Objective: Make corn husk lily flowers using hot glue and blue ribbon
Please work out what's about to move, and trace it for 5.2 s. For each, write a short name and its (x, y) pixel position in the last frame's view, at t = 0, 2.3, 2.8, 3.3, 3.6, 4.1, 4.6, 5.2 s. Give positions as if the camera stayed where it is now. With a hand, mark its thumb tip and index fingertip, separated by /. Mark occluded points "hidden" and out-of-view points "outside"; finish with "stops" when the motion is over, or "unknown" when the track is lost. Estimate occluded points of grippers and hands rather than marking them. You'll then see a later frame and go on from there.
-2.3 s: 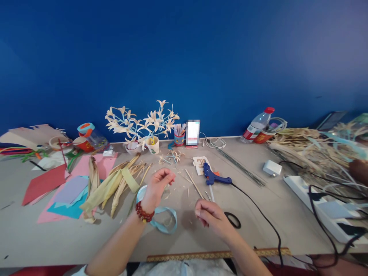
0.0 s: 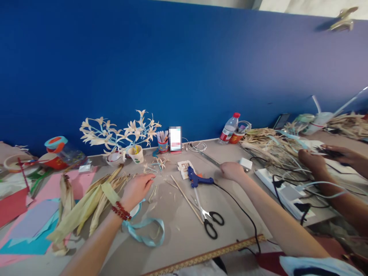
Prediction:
thin green floral wire: hidden hidden hidden hidden (190, 199) (172, 194) (168, 179) (164, 198)
left hand: (152, 180)/(156, 178) (158, 178)/(159, 180) (148, 178)/(151, 180) (146, 179)/(149, 177) (177, 192)/(181, 185) (171, 196)/(172, 198) (167, 199)/(168, 200) (163, 172)/(164, 171)
right hand: (221, 174)/(221, 169) (224, 165)/(223, 161) (225, 167)/(224, 163) (269, 184)/(272, 188) (207, 201)/(208, 204) (170, 203)/(169, 203) (167, 207)/(167, 210) (162, 227)/(165, 224)

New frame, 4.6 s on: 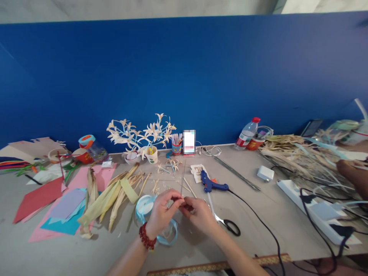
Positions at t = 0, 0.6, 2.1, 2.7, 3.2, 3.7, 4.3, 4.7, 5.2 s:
black-handled scissors: (221, 221) (221, 221) (248, 242) (190, 212) (189, 211) (189, 213) (186, 208) (184, 207) (184, 206)
thin green floral wire: (182, 180) (180, 197) (183, 194) (180, 198) (182, 200) (182, 202) (180, 203) stops
left hand: (182, 199)/(183, 201) (181, 172)/(181, 172) (181, 197)/(179, 201) (180, 196)/(180, 198) (182, 199)/(180, 202) (183, 201)/(181, 204) (182, 202)/(179, 204) stops
right hand: (181, 207)/(181, 211) (177, 225)/(179, 223) (262, 258)/(261, 257) (188, 219)/(195, 224) (186, 218)/(195, 222) (183, 218)/(194, 223) (179, 208)/(189, 221) stops

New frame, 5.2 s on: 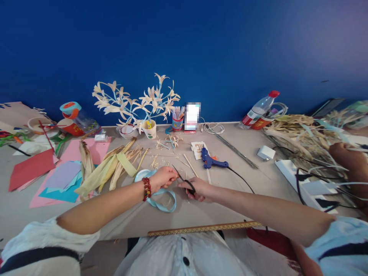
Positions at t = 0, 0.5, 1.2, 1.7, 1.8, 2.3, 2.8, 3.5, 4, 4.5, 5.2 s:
black-handled scissors: (184, 182) (186, 181) (189, 181) (202, 169) (202, 169) (238, 153) (244, 149) (231, 150) (233, 156) (209, 179) (198, 182)
thin green floral wire: (178, 176) (180, 175) (177, 167) (189, 173) (189, 174) (201, 167) (203, 167) (202, 168) (200, 163) (195, 163) (191, 172)
left hand: (181, 177)/(177, 177) (182, 175)/(178, 175) (176, 168)/(174, 170) (191, 174)/(190, 167) (193, 175)/(193, 167) (185, 182)/(189, 180) (183, 184)/(187, 182) (199, 174)/(198, 176) (194, 169)/(192, 172) (191, 169)/(193, 171) (189, 174)/(192, 176)
right hand: (177, 184)/(187, 192) (181, 184)/(187, 190) (182, 185)/(191, 188) (189, 174)/(193, 171) (190, 172)/(194, 171) (221, 155)/(227, 154) (224, 151)/(230, 150) (215, 154)/(220, 153) (220, 159)/(220, 163) (202, 182)/(206, 184) (192, 189)/(203, 190)

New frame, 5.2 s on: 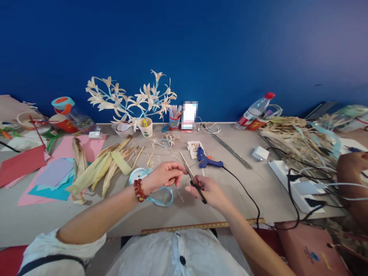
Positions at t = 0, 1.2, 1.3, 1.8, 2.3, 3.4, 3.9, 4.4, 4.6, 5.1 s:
black-handled scissors: (193, 181) (192, 184) (192, 184) (188, 187) (188, 189) (185, 186) stops
thin green floral wire: (185, 171) (185, 174) (185, 174) (181, 176) (178, 173) (180, 181) (178, 181) (178, 181) (177, 180) (176, 177)
left hand: (184, 173)/(186, 175) (182, 175)/(185, 177) (182, 175)/(185, 177) (181, 177)/(179, 182) (181, 180)/(181, 173) (182, 178)/(180, 182) (179, 180)/(176, 182) (179, 180)/(178, 182) (178, 179)/(177, 182) (177, 175)/(176, 179)
right hand: (186, 188)/(197, 189) (184, 187)/(197, 192) (184, 188)/(197, 192) (180, 192)/(194, 195) (180, 193)/(194, 197) (177, 189)/(189, 196) (180, 191)/(186, 198) (175, 188)/(185, 197) stops

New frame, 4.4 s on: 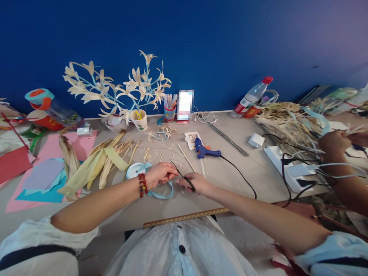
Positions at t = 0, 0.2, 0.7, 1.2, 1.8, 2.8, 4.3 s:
black-handled scissors: (183, 177) (183, 177) (185, 176) (228, 182) (223, 177) (229, 182) (229, 182)
thin green floral wire: (177, 173) (177, 173) (176, 170) (160, 168) (161, 140) hidden hidden
left hand: (178, 172)/(178, 175) (177, 172)/(177, 174) (176, 168)/(176, 172) (169, 139)/(172, 137) (161, 130)/(162, 132) (156, 148)/(159, 149) (168, 163)/(169, 165)
right hand: (175, 180)/(186, 188) (176, 180)/(186, 188) (175, 179)/(185, 189) (219, 180)/(229, 186) (227, 186)/(231, 181) (194, 173)/(195, 178) (218, 137)/(220, 134)

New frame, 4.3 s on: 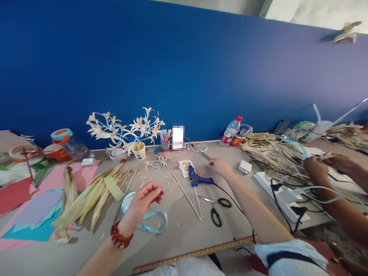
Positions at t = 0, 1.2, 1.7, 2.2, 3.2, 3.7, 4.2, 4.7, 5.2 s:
small corn husk piece: hidden hidden (154, 176) (151, 192) (145, 193) (153, 198) (155, 200) (161, 199) (162, 197)
left hand: (160, 189)/(162, 192) (156, 183)/(156, 182) (156, 180)/(157, 180) (150, 188)/(150, 191) (145, 188)/(145, 190) (153, 193)/(154, 196) (156, 194)/(157, 197) (158, 201)/(160, 200) (159, 197)/(161, 196)
right hand: (208, 164)/(210, 161) (175, 218)/(176, 221) unknown

